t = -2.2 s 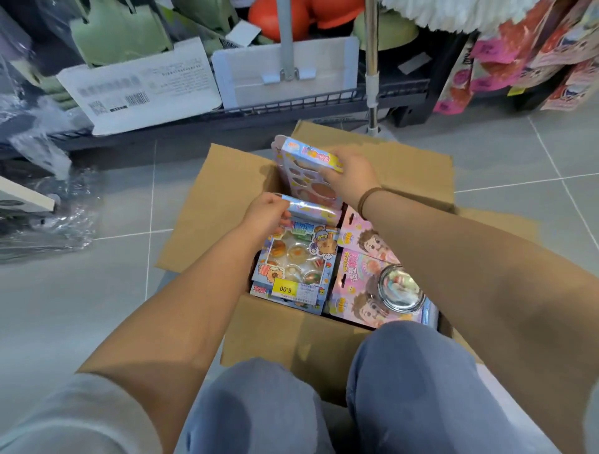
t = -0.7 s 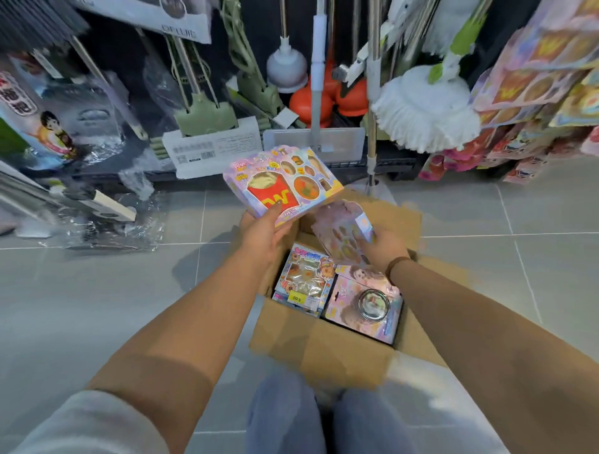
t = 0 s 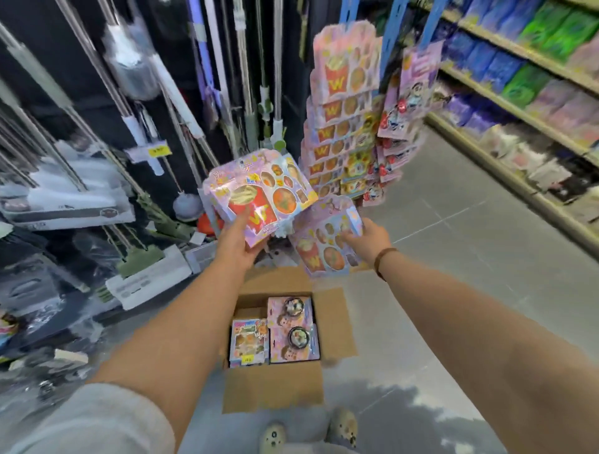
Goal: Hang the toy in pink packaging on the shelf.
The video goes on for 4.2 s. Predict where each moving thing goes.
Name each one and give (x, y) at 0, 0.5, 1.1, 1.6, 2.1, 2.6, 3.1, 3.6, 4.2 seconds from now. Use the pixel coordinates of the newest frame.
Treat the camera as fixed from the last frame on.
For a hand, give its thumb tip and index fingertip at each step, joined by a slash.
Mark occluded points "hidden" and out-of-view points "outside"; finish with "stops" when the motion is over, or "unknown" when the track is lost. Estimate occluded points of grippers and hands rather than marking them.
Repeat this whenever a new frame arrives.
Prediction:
pink fries and fast-food toy box: (260, 196) (338, 129) (382, 101) (362, 52) (379, 40) (374, 36) (373, 37) (380, 26) (362, 8)
pink fries and fast-food toy box: (327, 237) (436, 153) (467, 52) outside outside outside outside outside (370, 44)
left hand: (252, 208)/(254, 209) (338, 126)/(311, 138) (364, 100)/(362, 104) (336, 40)/(343, 46) (356, 25)/(360, 29) (356, 22)/(353, 30) (355, 19)/(352, 29) (377, 10)/(356, 24) outside/(338, 2)
right hand: (340, 230)/(346, 226) (443, 138)/(445, 140) (462, 41)/(461, 42) outside outside outside outside outside outside/(392, 2)

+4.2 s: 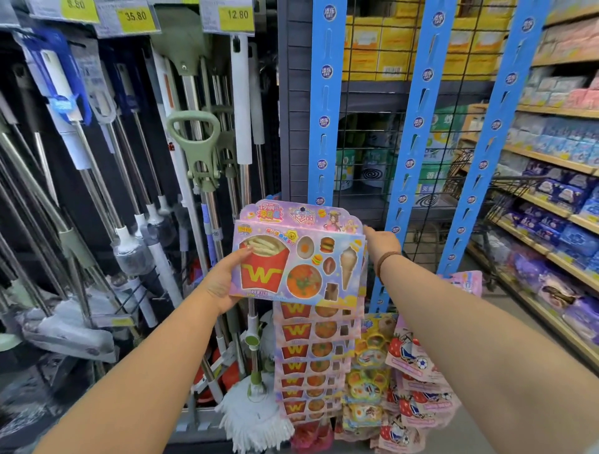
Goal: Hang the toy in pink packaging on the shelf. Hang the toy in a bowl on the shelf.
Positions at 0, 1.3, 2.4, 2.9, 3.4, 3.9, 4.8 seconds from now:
pink fries and fast-food toy box: (299, 256) (319, 233) stops
left hand: (253, 248)/(263, 251) (284, 226)/(282, 234) (227, 321)/(233, 325) outside outside outside outside
right hand: (365, 223)/(361, 243) (362, 190)/(359, 216) (326, 311)/(326, 323) outside outside outside outside

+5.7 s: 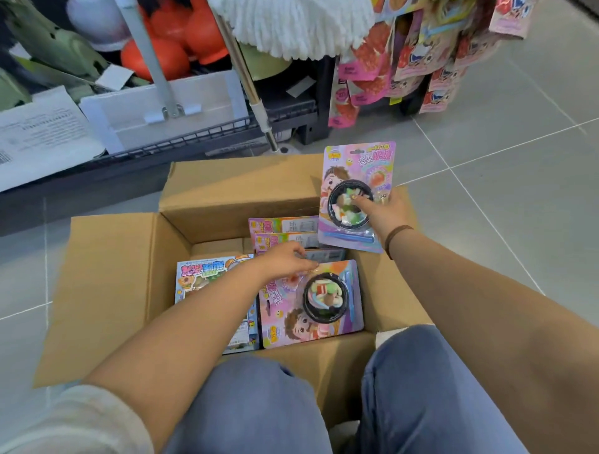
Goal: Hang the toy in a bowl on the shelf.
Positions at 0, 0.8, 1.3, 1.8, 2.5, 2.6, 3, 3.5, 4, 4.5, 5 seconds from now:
pink blister card with black toy bowl: (356, 198) outside hidden hidden hidden hidden hidden hidden hidden hidden hidden
pink blister card with black toy bowl: (311, 303) (309, 171) hidden hidden hidden hidden hidden hidden hidden hidden hidden
left hand: (319, 263)/(307, 260) (334, 150)/(289, 141) unknown
right hand: (353, 198)/(370, 187) outside/(486, 27) unknown

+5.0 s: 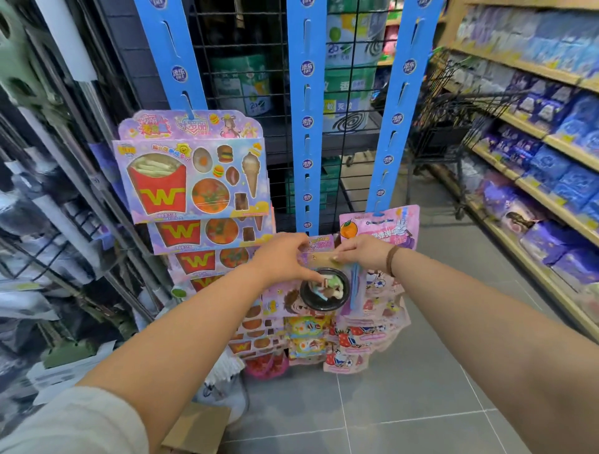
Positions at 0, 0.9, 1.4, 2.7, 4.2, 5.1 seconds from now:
pink blister card with black toy bowl: (316, 286) (335, 278) (316, 250) (308, 259) stops
left hand: (324, 276)/(310, 249) (305, 239)/(315, 250) (291, 262)/(286, 269) (229, 346)/(238, 349) outside outside
right hand: (332, 254)/(329, 258) (354, 229)/(356, 236) (327, 202)/(325, 216) (294, 312)/(290, 322) outside outside

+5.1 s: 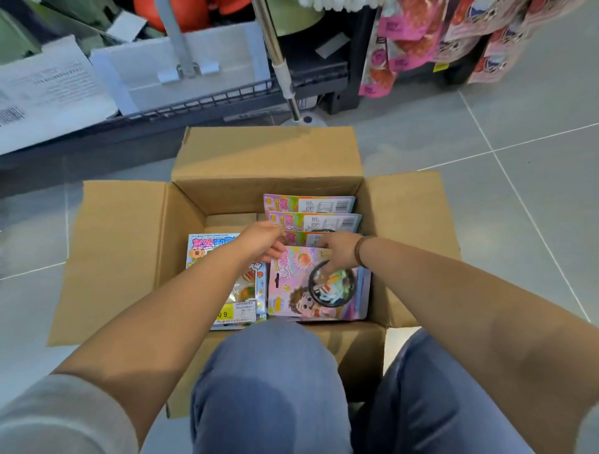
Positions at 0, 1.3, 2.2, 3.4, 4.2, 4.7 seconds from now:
pink blister card with black toy bowl: (318, 283) (398, 146) (399, 120) hidden hidden hidden
pink blister card with black toy bowl: (304, 240) (325, 232) (294, 139) hidden hidden hidden
left hand: (280, 232)/(285, 235) (303, 210)/(296, 223) (269, 141)/(261, 34) unknown
right hand: (317, 276)/(318, 246) (399, 144)/(409, 142) (405, 113)/(423, 111) unknown

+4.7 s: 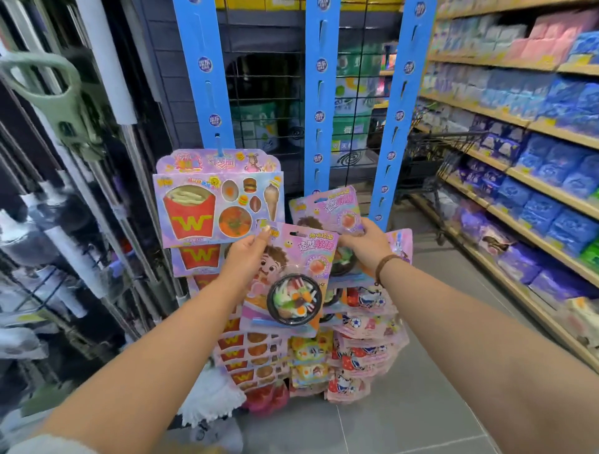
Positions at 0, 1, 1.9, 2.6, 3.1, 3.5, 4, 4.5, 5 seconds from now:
pink blister card with black toy bowl: (332, 234) (318, 218) (322, 277) (322, 277) (322, 277) (322, 277) (322, 277) hidden hidden
pink blister card with black toy bowl: (290, 281) (309, 275) (327, 214) (321, 225) (321, 225) (321, 225) (321, 225) hidden hidden
left hand: (268, 227)/(274, 238) (285, 225)/(289, 242) (308, 234)/(297, 244) (326, 272)/(281, 259) (283, 314)/(283, 315) (212, 414)/(216, 419) outside outside outside
right hand: (327, 238)/(337, 223) (345, 230)/(354, 229) (338, 167)/(349, 182) (338, 202)/(342, 213) (349, 280)/(350, 282) (268, 383)/(262, 383) outside outside outside

